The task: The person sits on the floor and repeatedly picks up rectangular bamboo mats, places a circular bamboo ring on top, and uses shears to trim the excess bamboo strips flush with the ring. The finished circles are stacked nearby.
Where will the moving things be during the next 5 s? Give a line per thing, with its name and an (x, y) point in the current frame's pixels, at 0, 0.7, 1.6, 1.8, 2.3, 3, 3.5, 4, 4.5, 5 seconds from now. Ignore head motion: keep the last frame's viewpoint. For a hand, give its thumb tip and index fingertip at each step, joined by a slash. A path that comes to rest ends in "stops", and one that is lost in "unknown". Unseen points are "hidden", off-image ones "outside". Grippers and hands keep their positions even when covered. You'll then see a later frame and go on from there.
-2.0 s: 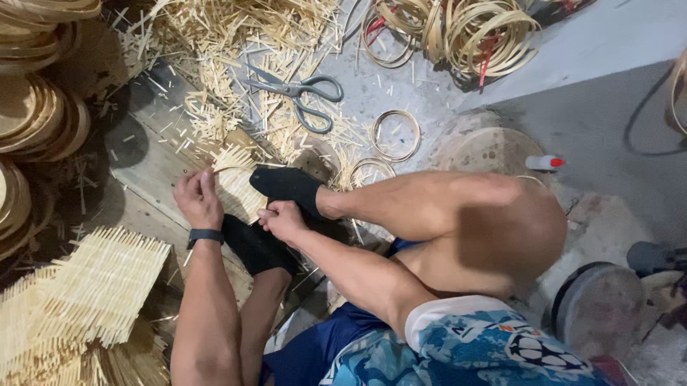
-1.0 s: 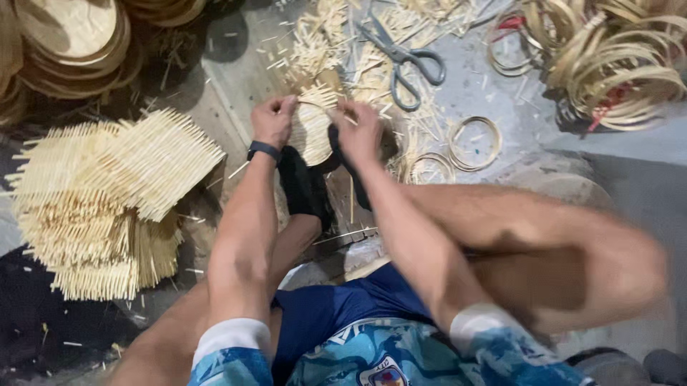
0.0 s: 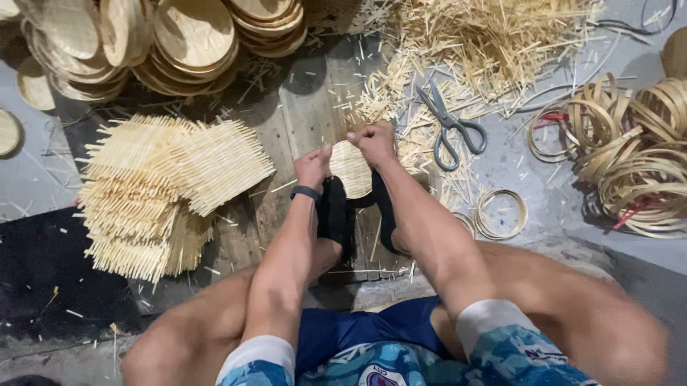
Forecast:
grey metal shears: (447, 122) (453, 129) (419, 142) (414, 141) (417, 139) (418, 137) (412, 134) (412, 136) (419, 133) (464, 115)
round wooden mold with block handle: hidden (363, 159) (363, 142) (364, 142) (368, 144) (371, 142) (370, 143) (374, 147) (373, 145) (376, 160)
woven bamboo mat: (350, 168) (366, 161) (366, 140) (367, 141) (365, 143) (372, 140) (370, 140) (374, 145) (373, 143) (377, 155)
bamboo ring: (350, 169) (363, 160) (363, 139) (364, 140) (365, 144) (370, 141) (370, 141) (374, 146) (372, 144) (376, 155)
left hand: (329, 148)/(329, 150) (360, 184)/(361, 172) (378, 159)/(351, 126) (372, 160)/(351, 129) (371, 162)/(371, 128) (378, 164)/(369, 138) (380, 165)/(369, 136) (372, 165)/(375, 135) (382, 167)/(380, 140) (367, 140)/(364, 133)
right hand: (349, 138)/(355, 142) (471, 159)/(483, 144) (424, 159)/(439, 141) (428, 153)/(440, 140) (428, 149)/(440, 136) (424, 147)/(442, 134) (430, 145)/(442, 128) (430, 146)/(441, 131) (434, 144)/(446, 135) (411, 148)/(413, 137)

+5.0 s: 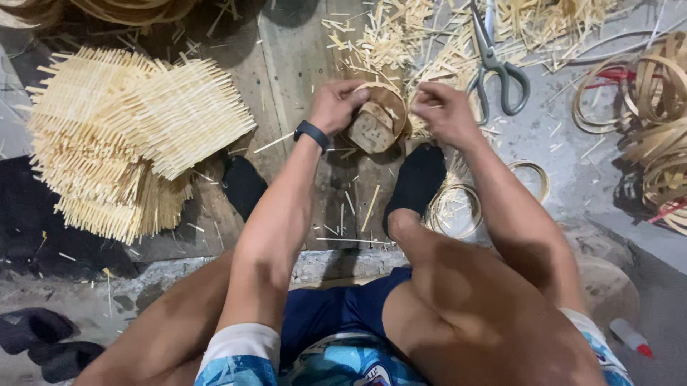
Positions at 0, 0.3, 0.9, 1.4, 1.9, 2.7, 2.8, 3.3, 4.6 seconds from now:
round wooden mold with block handle: (375, 120) (376, 125) (359, 136) (347, 119) (354, 121) (362, 117) (369, 114) (398, 133) (365, 102)
woven bamboo mat: (376, 114) (377, 117) (362, 135) (352, 122) (356, 121) (366, 115) (372, 109) (342, 111) hidden
bamboo ring: (376, 114) (377, 117) (362, 135) (352, 122) (356, 121) (366, 115) (372, 109) (342, 111) hidden
left hand: (365, 93)/(364, 82) (370, 94)/(368, 86) (352, 105)/(349, 94) (335, 140)/(338, 125) (339, 132)/(334, 118) (352, 88)/(346, 94) (356, 83)/(348, 92) (325, 72)/(321, 78) (225, 125)/(215, 105)
right hand: (418, 109)/(424, 93) (400, 103)/(404, 103) (382, 114)/(384, 113) (384, 128)/(384, 131) (383, 120)/(392, 136) (350, 145)/(374, 147) (357, 140)/(381, 144) (404, 144)/(405, 134) (408, 125)/(401, 121)

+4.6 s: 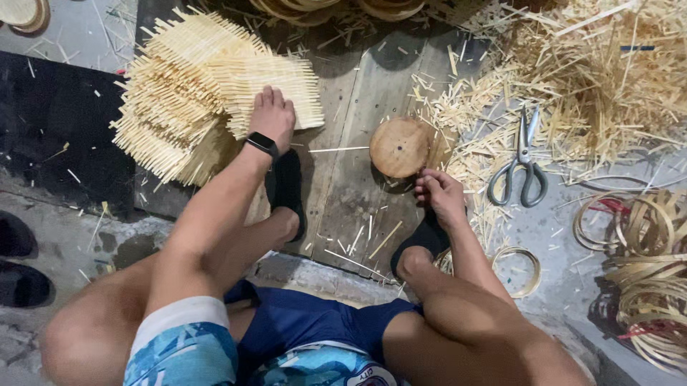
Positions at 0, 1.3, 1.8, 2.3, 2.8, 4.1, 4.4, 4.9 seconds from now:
woven bamboo mat: (273, 94) (397, 151) (389, 139) stops
bamboo ring: (515, 271) (515, 271) (522, 266) (526, 231) (547, 228) (415, 233) (381, 215) (366, 171)
left hand: (287, 120)/(286, 102) (359, 152)/(347, 140) (326, 132)/(316, 118) (361, 136)/(351, 120) (401, 150)/(397, 132) (461, 143)/(451, 189) (404, 106)/(409, 158) (322, 85)/(347, 101)
right hand: (427, 177)/(422, 173) (454, 183)/(465, 175) (540, 255)/(542, 257) (531, 241)/(547, 244) (563, 241)/(569, 241) (443, 192)/(447, 182) (414, 164)/(411, 156) (359, 198)/(385, 134)

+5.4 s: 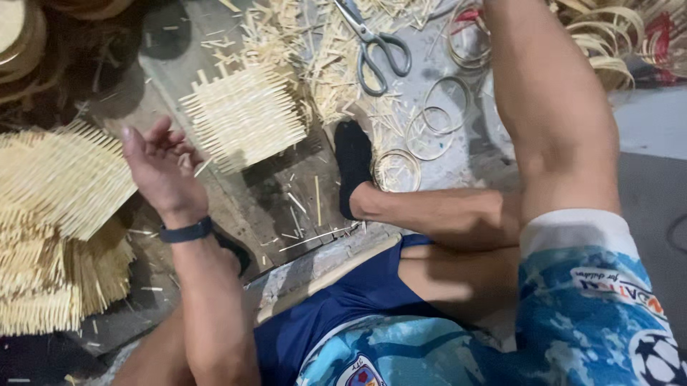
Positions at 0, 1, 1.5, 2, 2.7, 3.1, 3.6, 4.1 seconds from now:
bamboo ring: (252, 186) (289, 188) (275, 188) (250, 146) (251, 121) (256, 122) (262, 119) (264, 121)
left hand: (125, 137)/(167, 127) (203, 121)/(234, 136) (193, 133)/(228, 156) (191, 122)/(207, 143) (209, 124)/(206, 121) (222, 127)/(215, 126) (231, 129)/(222, 127) (233, 130)/(226, 131)
right hand: (439, 32)/(442, 9) (239, 162)/(253, 141) (227, 175)/(224, 150) (257, 87)/(270, 112) (282, 103)/(286, 100) (282, 104)/(286, 95) (283, 97)/(285, 91) (285, 96)/(290, 91)

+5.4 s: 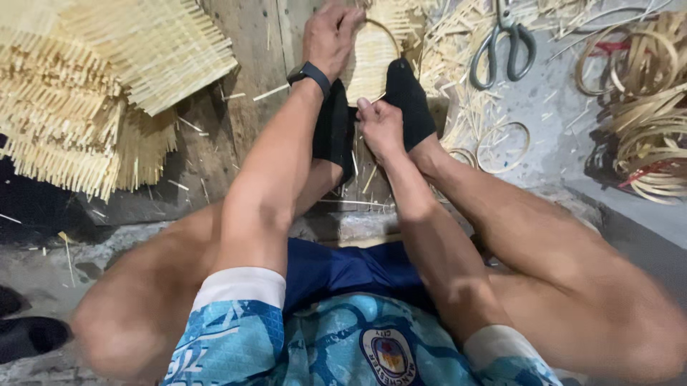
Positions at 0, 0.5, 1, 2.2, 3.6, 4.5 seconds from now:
grey metal shears: (503, 25) (503, 25) (503, 25) (438, 64) (432, 48) (432, 50)
round wooden mold with block handle: hidden hidden (369, 40) (376, 59) (377, 67) (373, 65)
woven bamboo mat: (376, 51) (371, 72) (381, 54) (392, 56) (392, 51) (386, 54)
bamboo ring: (363, 62) (368, 73) (369, 40) (375, 59) (376, 64) (370, 64)
left hand: (360, 14)/(355, 17) (362, 17)/(353, 34) (346, 53)/(346, 43) (390, 90)/(385, 38) (367, 89)/(387, 52) (372, 95)/(392, 63)
right hand: (361, 99)/(361, 114) (393, 37)/(398, 44) (563, 24)/(584, 7) (449, 83)/(466, 72) (446, 70)/(468, 53) (452, 68)/(466, 51)

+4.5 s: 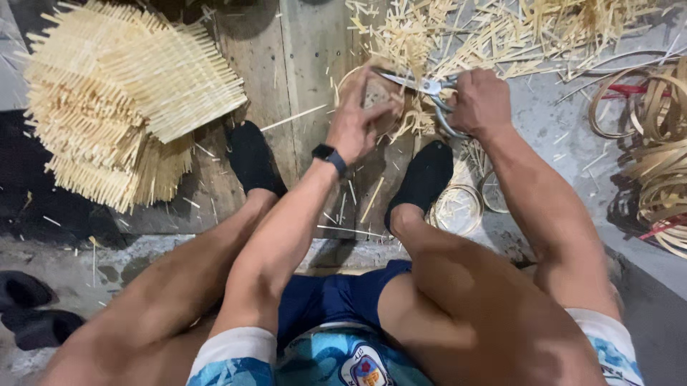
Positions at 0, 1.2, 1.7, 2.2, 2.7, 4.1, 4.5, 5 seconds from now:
grey metal shears: (430, 87) (520, 61) stops
round wooden mold with block handle: (374, 101) (383, 116) (383, 111) (383, 114) (383, 114) (395, 135) (371, 111) (357, 101)
woven bamboo mat: (375, 99) (384, 111) (383, 112) (385, 114) (383, 113) hidden hidden hidden
bamboo ring: (370, 100) (384, 111) (383, 112) (385, 114) (383, 113) hidden hidden hidden
woven bamboo mat: (182, 84) (182, 84) (182, 84) (182, 84) (182, 84) (182, 84) (182, 84) (165, 59)
left hand: (373, 128)/(390, 100) (376, 89)/(373, 80) (362, 115)/(368, 109) (371, 132)/(373, 125) (368, 128)/(364, 114) outside (349, 104)/(343, 86) (207, 89)/(206, 79)
right hand: (452, 103)/(465, 87) (407, 103)/(412, 101) (408, 119)/(407, 127) (403, 132)/(398, 132) (403, 131)/(397, 132) (410, 144)/(408, 137) (403, 115)/(397, 118) (402, 112)/(394, 113)

